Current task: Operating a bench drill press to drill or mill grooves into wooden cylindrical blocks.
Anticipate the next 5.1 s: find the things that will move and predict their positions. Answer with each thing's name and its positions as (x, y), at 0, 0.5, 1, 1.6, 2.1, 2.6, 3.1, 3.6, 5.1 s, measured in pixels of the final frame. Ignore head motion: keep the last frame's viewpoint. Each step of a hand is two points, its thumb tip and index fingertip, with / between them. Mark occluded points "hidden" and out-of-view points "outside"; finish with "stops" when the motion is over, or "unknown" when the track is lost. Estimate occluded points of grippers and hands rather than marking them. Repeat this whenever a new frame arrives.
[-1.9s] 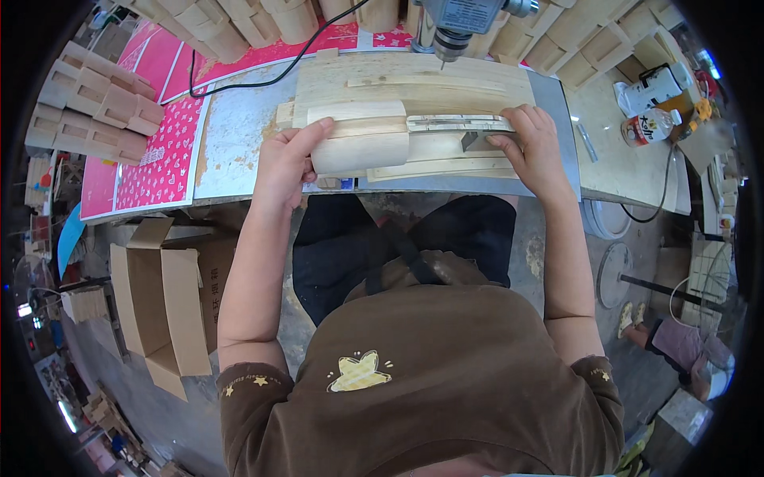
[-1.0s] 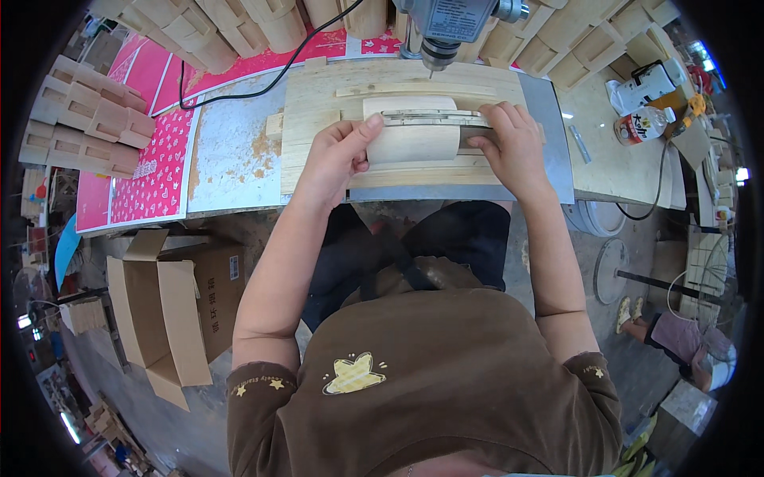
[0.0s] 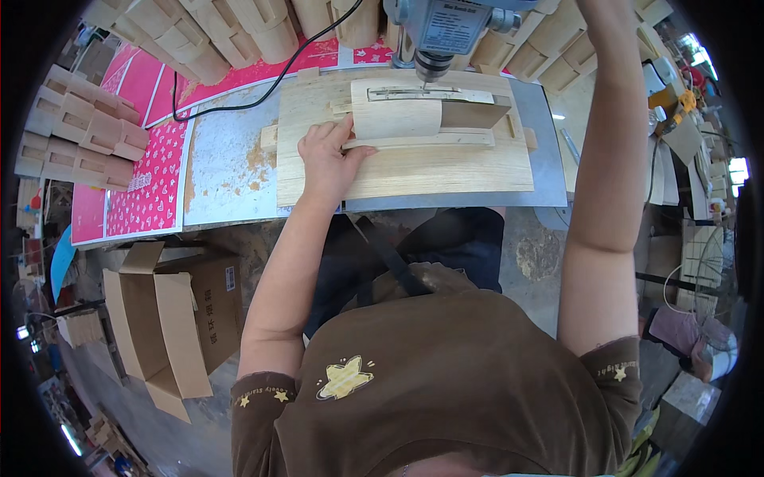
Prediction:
grooved wooden cylinder: (396, 109) (395, 111) (393, 111) (428, 108) (428, 109) (430, 108) (334, 126) (326, 160) (125, 175)
wooden jig with metal guide: (448, 123) (447, 123) (445, 124) (475, 122) (476, 124) (477, 123) (448, 126) (426, 152) (436, 156)
metal drill press feed lever: hidden (523, 47) (526, 47) (540, 29) (514, 59) hidden hidden hidden hidden
left hand: (373, 154)/(355, 119) (371, 153)/(356, 119) (368, 154)/(352, 121) (396, 150)/(383, 114) (399, 149)/(385, 114) (412, 142)/(393, 114) (314, 155)/(300, 137) (291, 144)/(293, 160) (150, 81)/(120, 81)
right hand: outside (532, 79)/(528, 74) (534, 69)/(529, 66) (567, 17)/(551, 21) (506, 97)/(500, 86) outside (485, 117)/(489, 102) (466, 141)/(473, 120) (485, 157)/(492, 133)

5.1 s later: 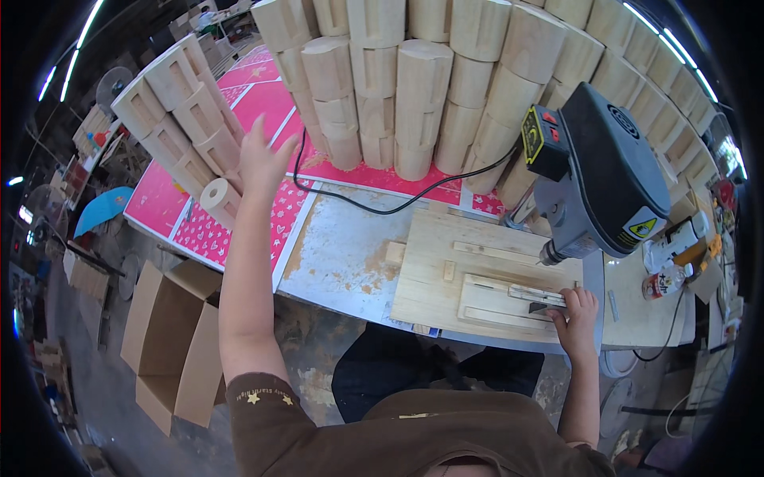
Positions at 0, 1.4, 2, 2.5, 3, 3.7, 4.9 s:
grooved wooden cylinder: (423, 75) (464, 300) (487, 297) (511, 294) (502, 263) (499, 264) (526, 269)
wooden jig with metal guide: (516, 305) (523, 303) (525, 311) (537, 307) (534, 280) (530, 282) (555, 287)
left hand: (295, 139)/(262, 117) (461, 287)/(451, 268) (490, 270)/(478, 264) (495, 319)/(478, 280) (476, 293)/(472, 257) (474, 293)/(468, 260) (496, 296)/(492, 262)
right hand: (551, 312)/(562, 295) (546, 302)/(556, 285) (543, 304)/(552, 289) (544, 303)/(565, 277) (538, 278)/(557, 252) (655, 193)/(649, 188) (648, 163)/(646, 166)

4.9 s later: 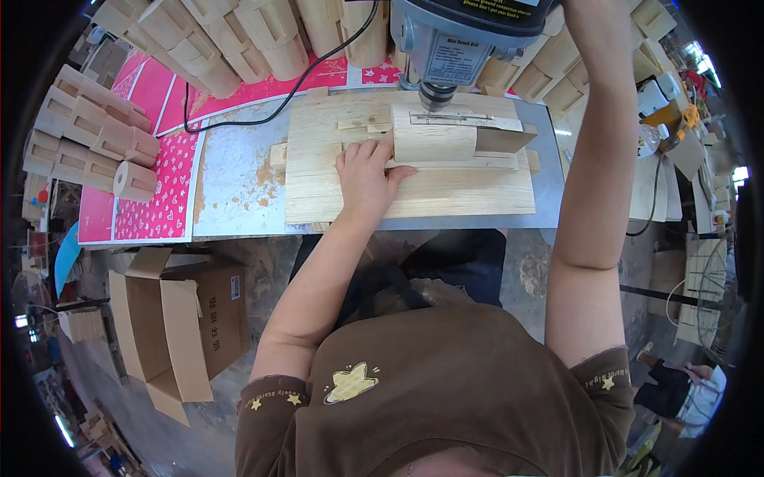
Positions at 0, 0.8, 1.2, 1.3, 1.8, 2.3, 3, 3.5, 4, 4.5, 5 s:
grooved wooden cylinder: (434, 132) (428, 133) (431, 132) (419, 133) (310, 164) (371, 163) (415, 133) (397, 132) (400, 132) (399, 132) (410, 133)
wooden jig with metal guide: (480, 147) (474, 146) (476, 145) (465, 144) (439, 159) (435, 172) (459, 146) (445, 145) (448, 145) (448, 145) (457, 146)
metal drill press feed lever: hidden (526, 67) hidden hidden hidden hidden hidden hidden (548, 34) (509, 83) (513, 75)
left hand: (408, 171)/(389, 134) (406, 172)/(384, 136) (407, 169)/(389, 137) (406, 168)/(387, 138) (292, 170)/(288, 174) (346, 153)/(342, 170) (393, 186)/(373, 142) (374, 176)/(358, 140) (377, 175)/(362, 141) (376, 174)/(360, 141) (390, 173)/(375, 138)
right hand: outside (545, 73)/(537, 72) outside (502, 59)/(503, 56) (473, 149)/(479, 127) (466, 158)/(471, 136) (463, 141)/(469, 111) (541, 46)/(558, 25) (565, 5)/(566, 5) (490, 121)/(489, 118) outside

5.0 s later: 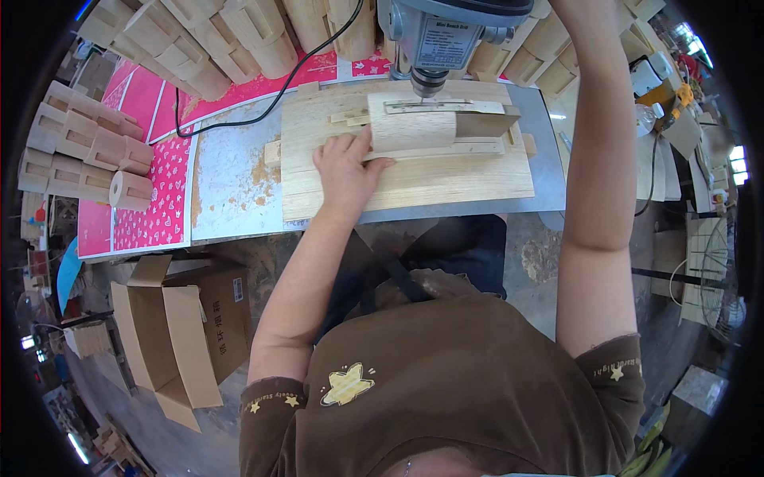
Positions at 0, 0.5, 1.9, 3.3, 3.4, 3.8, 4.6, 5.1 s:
grooved wooden cylinder: (412, 122) (429, 120) (379, 135) (418, 143) (426, 133) (401, 120) stops
wooden jig with metal guide: (460, 134) (475, 134) (446, 140) (465, 154) (470, 144) (449, 132) stops
metal drill press feed lever: (517, 61) (522, 51) hidden hidden hidden hidden (536, 39) (509, 63)
left hand: (392, 162)/(376, 127) (403, 162)/(386, 127) (355, 166)/(345, 141) (402, 159)/(384, 150) (406, 169)/(379, 139) (384, 164)/(362, 125) stops
right hand: outside (543, 77)/(533, 76) (492, 129)/(493, 110) (478, 149)/(481, 124) (483, 142)/(487, 115) (464, 124)/(468, 82) (557, 33)/(556, 24) (498, 103)/(490, 85)

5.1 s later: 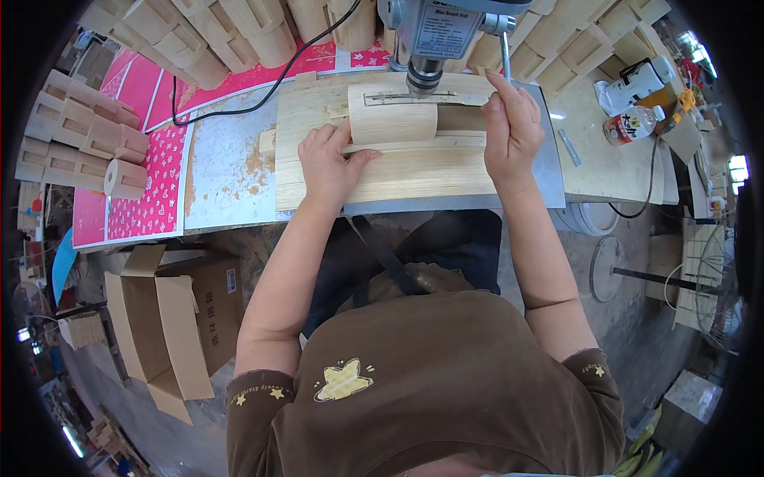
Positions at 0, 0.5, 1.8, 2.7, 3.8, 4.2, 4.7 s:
grooved wooden cylinder: (393, 114) (427, 111) (427, 112) (212, 150) (95, 171) stops
grooved wooden cylinder: (259, 14) (259, 14) (259, 14) (259, 14) (259, 14) (255, 6) (266, 82)
wooden jig with metal guide: (443, 126) (473, 127) (473, 127) (431, 158) (433, 154) (427, 158) (428, 157)
left hand: (373, 157)/(356, 121) (401, 153)/(383, 114) (406, 149)/(386, 118) (174, 158)/(185, 155) (153, 92)/(124, 93) (280, 19)/(235, 21) (259, 79)/(246, 70)
right hand: (493, 96)/(485, 77) outside outside (476, 144)/(483, 121) (485, 160)/(492, 136) (475, 160)/(484, 136) (473, 159)/(482, 135)

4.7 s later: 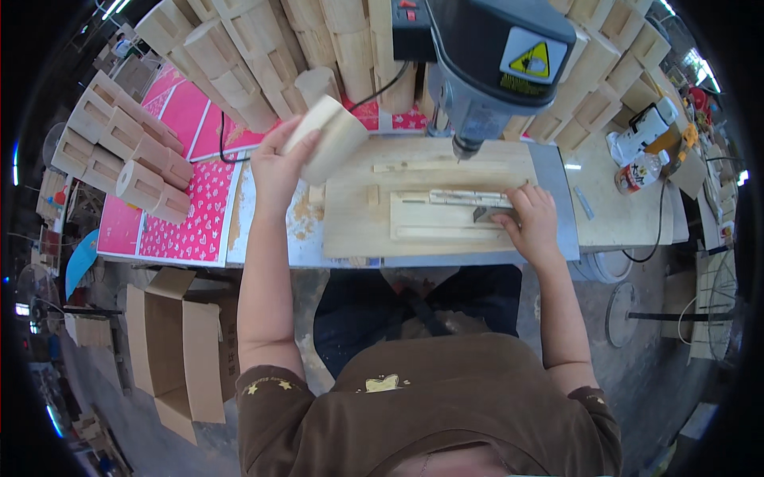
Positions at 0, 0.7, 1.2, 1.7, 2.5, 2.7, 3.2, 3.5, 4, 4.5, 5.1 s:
grooved wooden cylinder: (325, 138) (421, 219) (455, 198) (432, 176) (427, 179) (429, 178) (431, 178) (456, 177) stops
wooden jig with metal guide: (460, 216) (468, 224) (491, 207) (474, 186) (469, 188) (471, 188) (473, 187) (496, 187) stops
metal drill press feed lever: hidden hidden hidden hidden (539, 119) (534, 130) (554, 103) (545, 115) (532, 133) (555, 84) hidden
left hand: (316, 134)/(302, 122) (415, 195)/(411, 189) (438, 226)/(418, 201) (414, 212)/(396, 175) (413, 212)/(397, 175) (412, 212)/(396, 175) (413, 212)/(398, 178) (435, 209)/(423, 175) (435, 210)/(422, 176) (432, 209)/(419, 175) (430, 206)/(417, 182)
right hand: (499, 217)/(507, 196) (499, 215)/(503, 193) (501, 203)/(507, 182) (481, 175)/(487, 151) (566, 120)/(565, 109) (528, 168)/(523, 157) (580, 88)/(565, 87) (553, 7)/(544, 22) (527, 170)/(520, 167) (579, 51)/(567, 55) (502, 176)/(505, 156)

